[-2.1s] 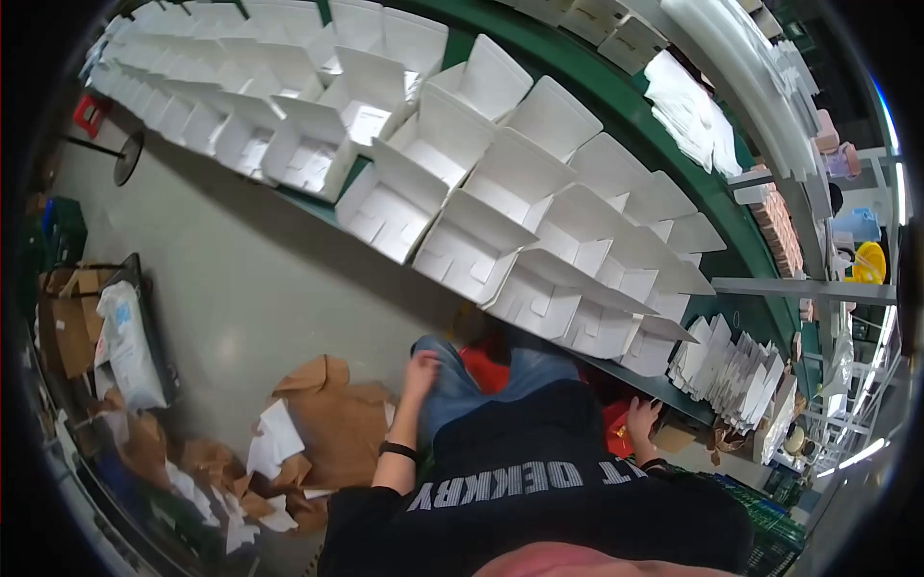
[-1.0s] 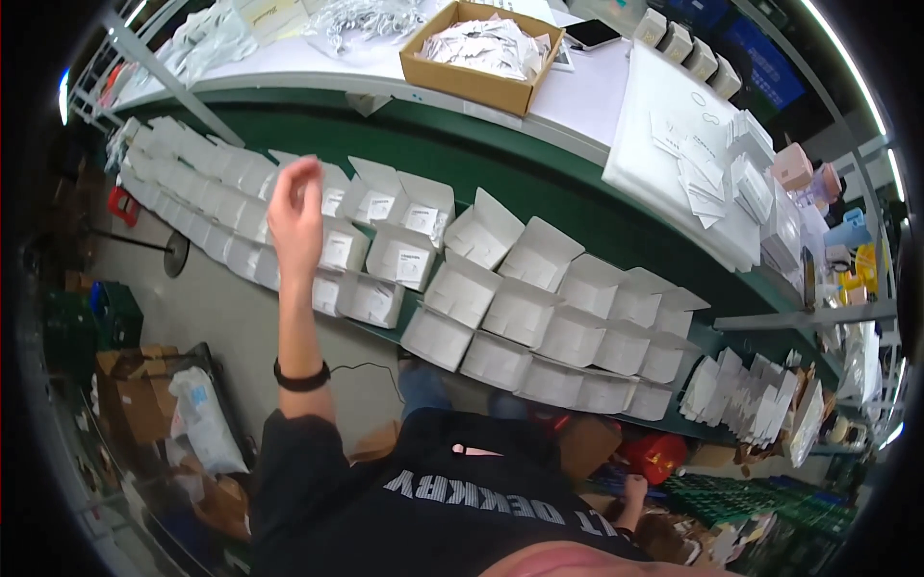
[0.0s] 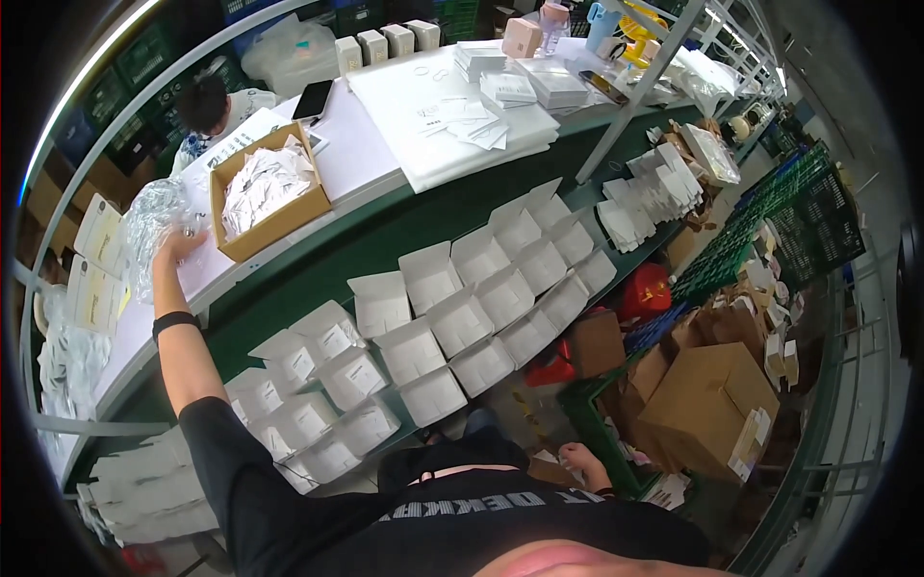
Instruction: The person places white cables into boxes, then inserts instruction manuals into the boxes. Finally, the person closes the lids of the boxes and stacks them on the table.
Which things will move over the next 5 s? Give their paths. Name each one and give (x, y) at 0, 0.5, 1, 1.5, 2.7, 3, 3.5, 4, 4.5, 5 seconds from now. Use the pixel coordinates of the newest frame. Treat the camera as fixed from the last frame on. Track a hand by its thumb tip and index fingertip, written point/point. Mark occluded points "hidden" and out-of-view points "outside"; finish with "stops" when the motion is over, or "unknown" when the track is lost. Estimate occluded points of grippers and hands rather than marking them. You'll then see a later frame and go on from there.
bunch of white cables: hidden hidden (161, 238) (171, 240) (389, 415) (369, 410) (390, 412) (398, 412) (403, 425) (421, 419)
coiled white cable: hidden hidden hidden hidden (431, 422) (395, 310) stops
coiled white cable: hidden hidden hidden hidden hidden hidden hidden (408, 374) (413, 346) (413, 346)
left hand: (203, 233)/(180, 225) (185, 224)/(172, 223) (149, 222)/(155, 222) (146, 230)/(162, 227) (391, 406)/(391, 394) (367, 399)/(364, 391) (391, 402)/(388, 396) (406, 404)/(405, 392) (402, 415)/(403, 404) (416, 413)/(421, 401)
right hand: (560, 449)/(558, 450) (543, 433)/(541, 433) (535, 425)/(536, 420) (524, 418)/(526, 407) (410, 394)/(401, 383) (391, 309)/(385, 299) (397, 333)/(397, 326) (415, 380)/(409, 369) (432, 381)/(432, 367) (434, 435)/(440, 428)

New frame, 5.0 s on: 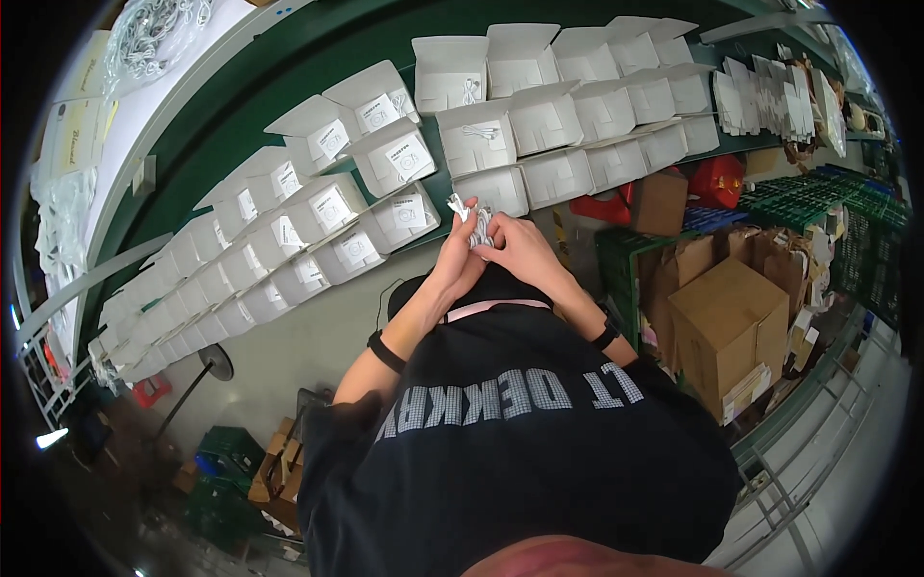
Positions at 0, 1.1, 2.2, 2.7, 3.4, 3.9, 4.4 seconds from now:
bunch of white cables: (474, 222) (493, 221) (504, 140) (512, 137) (505, 111) (514, 85) hidden
coiled white cable: hidden hidden (548, 128) (564, 114) stops
coiled white cable: hidden hidden hidden (537, 138) (538, 70) stops
left hand: (470, 213)/(478, 200) (500, 214)/(500, 204) (502, 129)/(509, 122) (523, 132)/(527, 124) (517, 115)/(526, 114) (531, 97)/(542, 102) (485, 97)/(483, 90)
right hand: (485, 245)/(494, 238) (554, 210)/(559, 213) (540, 143)/(548, 147) (539, 136)/(546, 139) (529, 127)/(525, 123) (593, 67)/(597, 65) (609, 106)/(616, 104)

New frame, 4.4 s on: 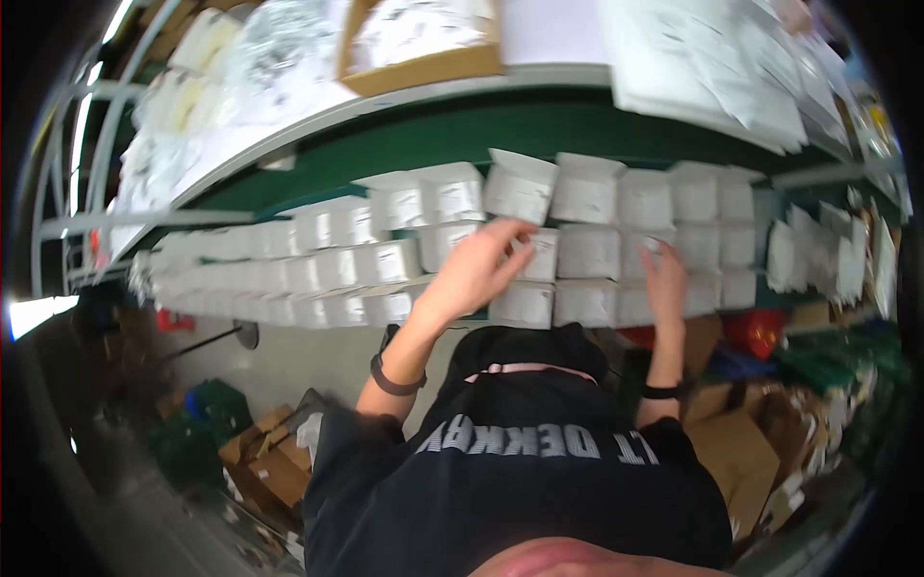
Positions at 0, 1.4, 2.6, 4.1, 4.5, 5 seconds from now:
bunch of white cables: hidden hidden (259, 45) (627, 328) (658, 320) (660, 305)
left hand: (516, 241)/(518, 231) (279, 62)/(263, 65) (262, 37)/(266, 35) (634, 321)/(636, 314) (662, 310)/(664, 306) (660, 299)/(661, 296)
right hand: (645, 251)/(654, 249) (605, 337)/(616, 321) (566, 350)/(576, 333) (638, 339)/(634, 340) (660, 335)/(656, 335) (686, 312)/(684, 314)

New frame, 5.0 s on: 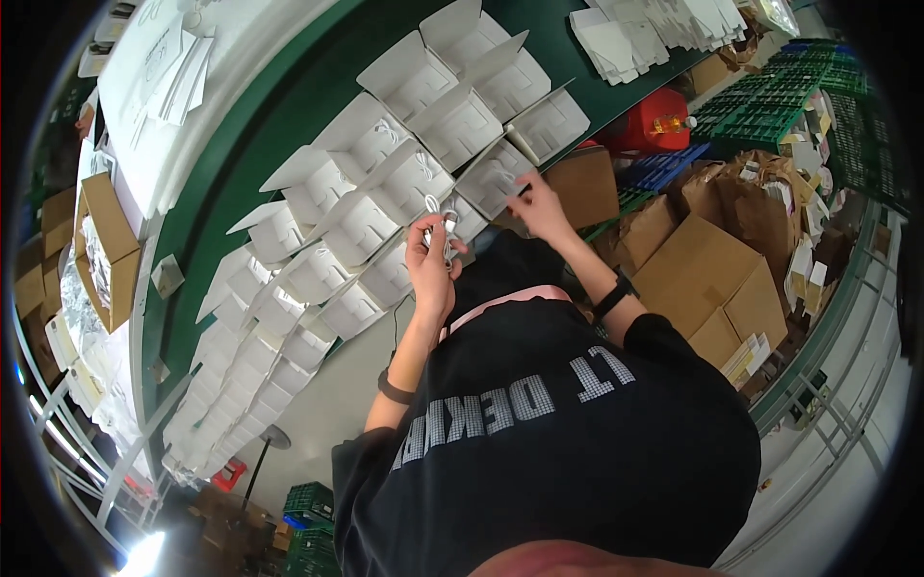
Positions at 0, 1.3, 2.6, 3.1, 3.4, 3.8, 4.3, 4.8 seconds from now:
bunch of white cables: (442, 231) (389, 218) hidden hidden hidden hidden hidden hidden
left hand: (436, 226)/(438, 220) (392, 205)/(396, 197) (191, 331)/(180, 312) (126, 363)/(117, 358) (126, 301)/(111, 297) (109, 294)/(99, 299) (110, 339)/(108, 332) (369, 304)/(373, 285)
right hand: (505, 197)/(508, 198) (408, 105)/(416, 95) (477, 131)/(486, 126) (457, 136)/(450, 128) (445, 138)/(447, 133) (443, 145)/(435, 138) (445, 146)/(443, 133) (421, 289)/(400, 266)

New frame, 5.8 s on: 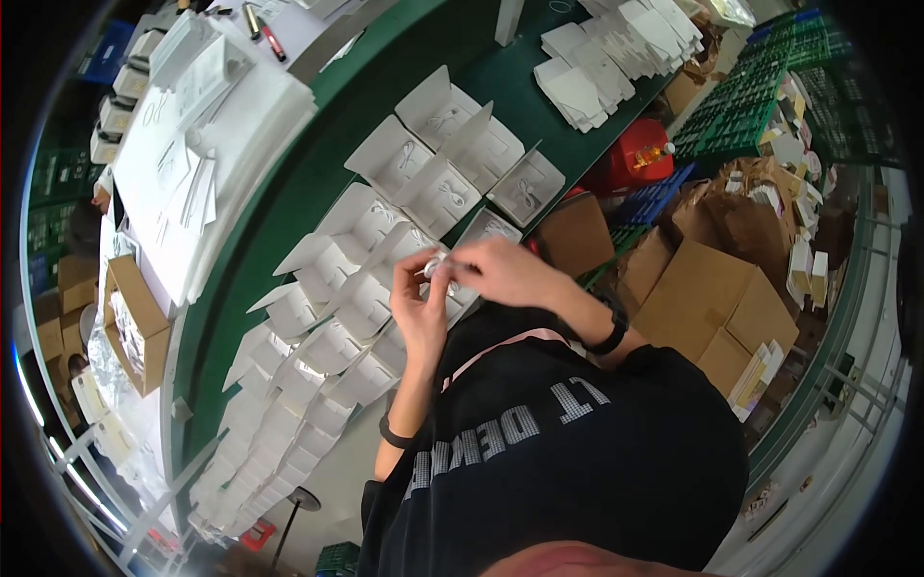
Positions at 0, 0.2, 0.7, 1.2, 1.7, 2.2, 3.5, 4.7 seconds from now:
stack of small white manuals: hidden hidden hidden hidden (124, 375) (363, 375) (328, 355) (371, 385)
left hand: (440, 269)/(431, 254) (435, 272)/(418, 252) (190, 337)/(172, 330) (131, 334)/(131, 333) (123, 380)/(129, 369) (357, 373)/(370, 360) (329, 355)/(327, 345) (379, 378)/(383, 377)
right hand: (459, 266)/(461, 259) (490, 162)/(502, 161) (497, 181)/(493, 155) (498, 202)/(493, 179) (468, 222)/(456, 196) (359, 367)/(364, 363) (324, 334)/(325, 320) (372, 377)/(378, 375)

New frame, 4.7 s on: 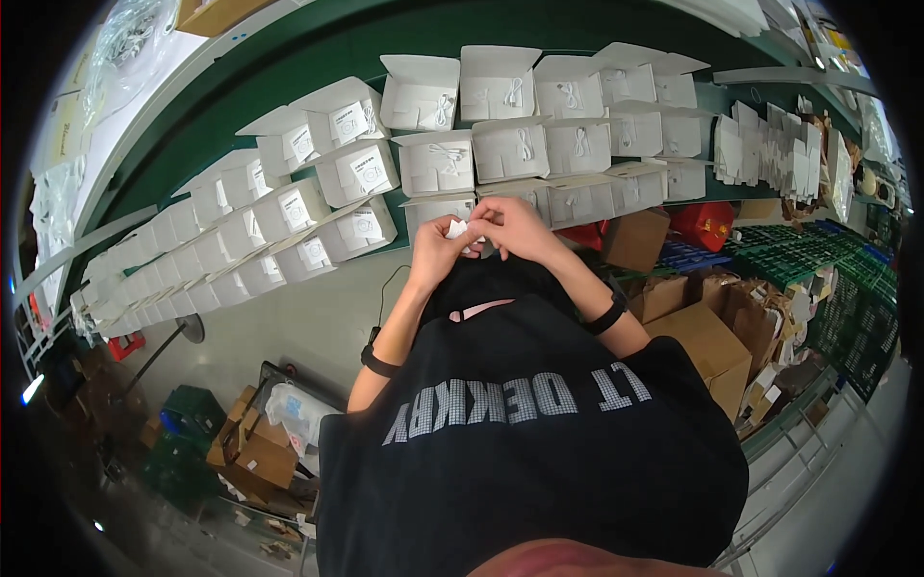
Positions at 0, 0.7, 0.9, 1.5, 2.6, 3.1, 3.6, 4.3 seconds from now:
stack of small white manuals: (459, 229) (452, 247) (478, 238) (477, 221) (549, 189) (591, 187) (605, 178) (601, 183)
left hand: (476, 228)/(475, 230) (464, 242)/(465, 246) (493, 243)/(486, 246) (496, 223)/(491, 230) (558, 185)/(559, 193) (607, 193)/(601, 199) (615, 175)/(613, 188) (615, 186)/(616, 188)
right hand: (476, 222)/(475, 224) (465, 237)/(464, 242) (493, 226)/(493, 232) (534, 207)/(530, 208) (596, 118)/(592, 116) (616, 164)/(615, 171) (630, 162)/(624, 166) (639, 164)/(629, 165)

